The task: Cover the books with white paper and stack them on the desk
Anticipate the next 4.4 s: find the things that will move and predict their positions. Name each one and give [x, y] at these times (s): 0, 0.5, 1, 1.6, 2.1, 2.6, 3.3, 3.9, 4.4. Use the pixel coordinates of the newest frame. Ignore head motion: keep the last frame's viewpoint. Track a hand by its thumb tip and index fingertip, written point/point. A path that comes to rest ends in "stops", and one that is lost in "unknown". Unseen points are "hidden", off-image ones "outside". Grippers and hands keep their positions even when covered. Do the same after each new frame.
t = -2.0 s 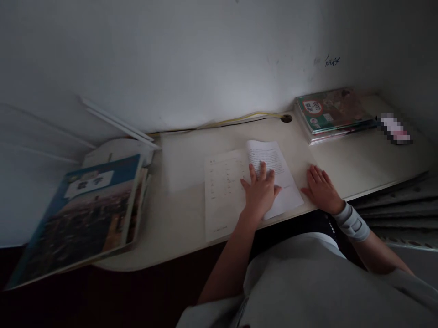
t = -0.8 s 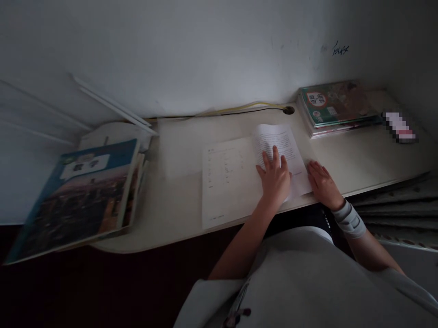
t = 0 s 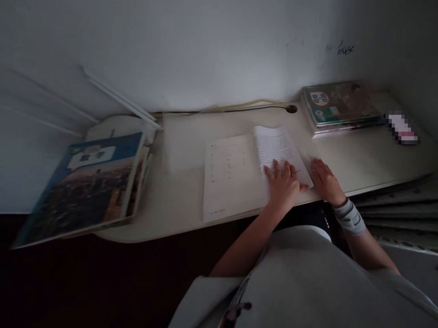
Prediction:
blue physics textbook: [258, 172] [259, 172] [260, 173] [261, 176] [261, 176] [264, 175] [262, 176] [274, 174] [263, 174]
clear plastic book cover: [301, 162] [301, 162] [302, 164] [302, 167] [303, 167] [297, 168] [283, 170] [296, 169] [288, 165]
right hand: [314, 172]/[309, 163] [306, 176]/[308, 163] [305, 176]/[309, 160] [297, 164]/[302, 148] [298, 143]/[297, 143] [272, 155]/[269, 145] [263, 184]/[253, 169] [275, 182]/[264, 169] [265, 206]/[259, 187]

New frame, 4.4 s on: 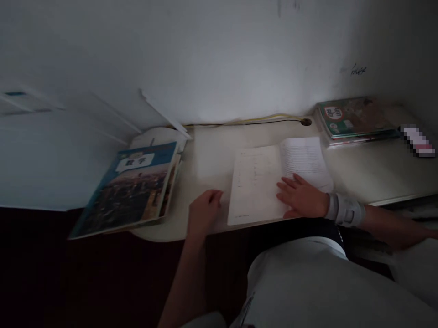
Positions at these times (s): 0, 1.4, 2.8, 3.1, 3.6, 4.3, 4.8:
blue physics textbook: [281, 181] [268, 179] [269, 177] [269, 178] [274, 178] stops
clear plastic book cover: [306, 173] [294, 168] [298, 168] [302, 169] [304, 172] stops
left hand: [220, 194]/[222, 198] [302, 203]/[305, 198] [303, 205]/[308, 195] [317, 221]/[313, 195] [290, 180]/[278, 164] [288, 182]/[279, 166] [290, 182]/[281, 166]
right hand: [283, 212]/[277, 193] [325, 198]/[321, 185] [334, 205]/[327, 197] [323, 204]/[323, 186] [314, 172]/[314, 159] [284, 192]/[281, 166] [300, 183]/[298, 161]

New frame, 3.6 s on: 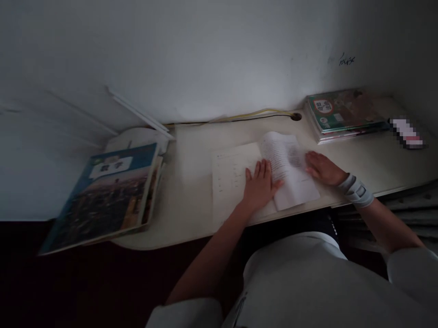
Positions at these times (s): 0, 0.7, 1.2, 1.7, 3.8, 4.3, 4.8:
blue physics textbook: [264, 178] [265, 180] [265, 178] [265, 178] [271, 180] [268, 181] [250, 181]
clear plastic book cover: [296, 169] [295, 173] [297, 172] [298, 169] [300, 174] [284, 175] [264, 172]
left hand: [281, 179]/[269, 162] [279, 181]/[269, 164] [280, 182]/[271, 165] [287, 208]/[288, 189] [285, 166]/[274, 149] [234, 151]/[248, 147] [216, 183]/[215, 174]
right hand: [305, 169]/[305, 156] [274, 192]/[271, 164] [290, 181]/[288, 159] [323, 180]/[318, 172] [315, 134]/[308, 131] [282, 150]/[275, 151] [262, 167]/[257, 158]

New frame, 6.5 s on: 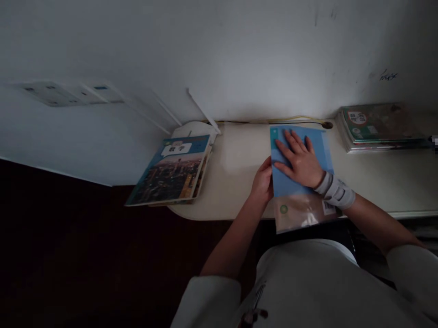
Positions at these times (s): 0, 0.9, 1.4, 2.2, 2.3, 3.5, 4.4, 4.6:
blue physics textbook: [303, 178] [336, 176] [335, 172] [329, 177] [329, 177] [327, 176] [330, 177] [332, 176]
clear plastic book cover: [303, 180] [308, 176] [296, 173] [291, 175] stops
left hand: [282, 163]/[282, 154] [286, 173]/[282, 160] [250, 169]/[251, 165] [291, 177]/[287, 164] [290, 177]/[286, 164] unknown
right hand: [272, 168]/[272, 143] [355, 175]/[347, 163] [349, 172]/[347, 163] [301, 171]/[298, 161] [302, 172]/[298, 162] [338, 171]/[346, 160] [340, 173]/[341, 151] [325, 179]/[313, 159]

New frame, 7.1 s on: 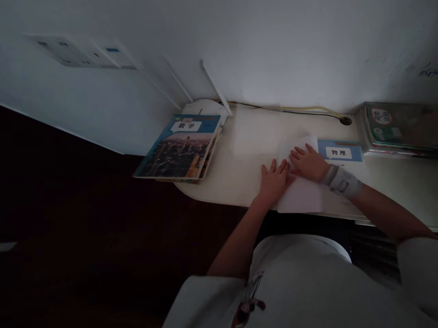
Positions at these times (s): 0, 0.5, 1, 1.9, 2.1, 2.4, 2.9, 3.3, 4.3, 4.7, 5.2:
blue physics textbook: [321, 177] [320, 176] [321, 174] [319, 175] [316, 175] [316, 175] [316, 176] [316, 176] [312, 176] [313, 174] [339, 177]
clear plastic book cover: [287, 173] [286, 173] [284, 172] [288, 171] [286, 173] [285, 172] [285, 170] [283, 171] [277, 172] [283, 164] [365, 160]
left hand: [292, 177]/[290, 165] [289, 176]/[286, 163] [275, 182]/[279, 165] [275, 186]/[277, 173] [294, 185]/[291, 169] [330, 200]/[317, 171] [307, 210]/[312, 187] [296, 201]/[306, 187] [258, 171]/[256, 159] [253, 148]/[259, 143] [363, 165]/[357, 141]
right hand: [290, 174]/[286, 161] [295, 207]/[292, 199] [293, 207]/[285, 198] [301, 145]/[302, 133] [297, 146]/[299, 135] [299, 147]/[298, 136] [299, 148]/[299, 136] [299, 149]/[298, 137] [292, 157]/[291, 142] [312, 135]/[309, 125] unknown

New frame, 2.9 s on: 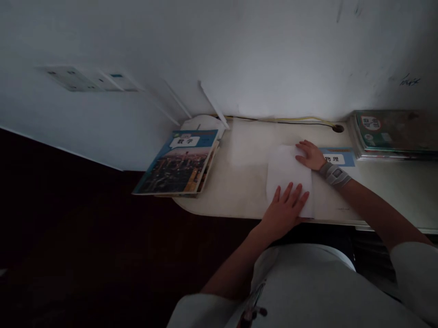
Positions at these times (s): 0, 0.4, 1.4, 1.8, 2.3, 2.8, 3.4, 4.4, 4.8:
blue physics textbook: [313, 183] [313, 183] [310, 183] [311, 181] [335, 183] [334, 183] [320, 193] [321, 191] [323, 188]
clear plastic book cover: [283, 179] [280, 180] [275, 181] [280, 173] [357, 165] [337, 183] [321, 188] [322, 184] [323, 182]
left hand: [306, 218]/[309, 194] [294, 209]/[304, 195] [256, 182]/[254, 170] [249, 160]/[256, 155] [357, 170]/[350, 147] [334, 158]/[329, 147] [292, 162]/[290, 164] [286, 157]/[285, 159] [288, 154]/[287, 150]
right hand: [295, 156]/[294, 145] [295, 157]/[294, 146] [288, 166]/[287, 151] [306, 144]/[304, 134] unknown

